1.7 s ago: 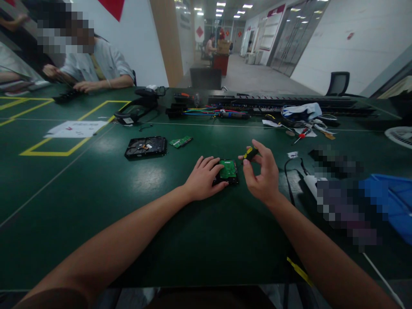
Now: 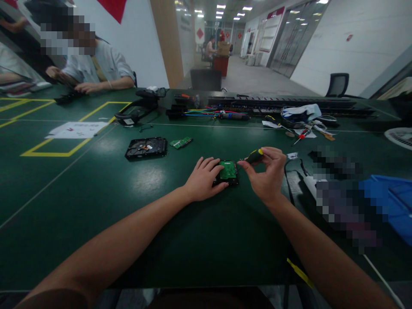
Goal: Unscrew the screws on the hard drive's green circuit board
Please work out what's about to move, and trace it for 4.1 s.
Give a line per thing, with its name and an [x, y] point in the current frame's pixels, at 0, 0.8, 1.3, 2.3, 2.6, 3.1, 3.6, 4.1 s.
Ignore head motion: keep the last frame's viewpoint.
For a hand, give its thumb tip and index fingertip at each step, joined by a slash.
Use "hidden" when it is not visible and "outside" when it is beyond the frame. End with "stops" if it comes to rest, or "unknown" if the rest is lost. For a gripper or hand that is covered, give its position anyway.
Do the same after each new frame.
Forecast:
right hand: [240, 162]/[262, 148] [242, 162]/[255, 144] [244, 161]/[258, 141] [247, 162]/[259, 138] [243, 162]/[256, 141] [243, 162]/[257, 139] [241, 163]/[253, 143] [243, 164]/[252, 140]

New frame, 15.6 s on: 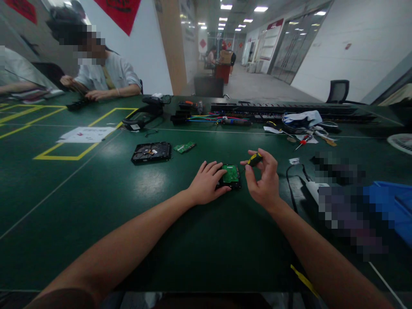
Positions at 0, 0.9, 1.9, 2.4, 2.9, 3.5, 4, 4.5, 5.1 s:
left hand: [230, 188]/[228, 172] [229, 188]/[228, 172] [230, 189]/[228, 172] [229, 190]/[232, 179] [229, 191]/[233, 179] [228, 187]/[227, 182] stops

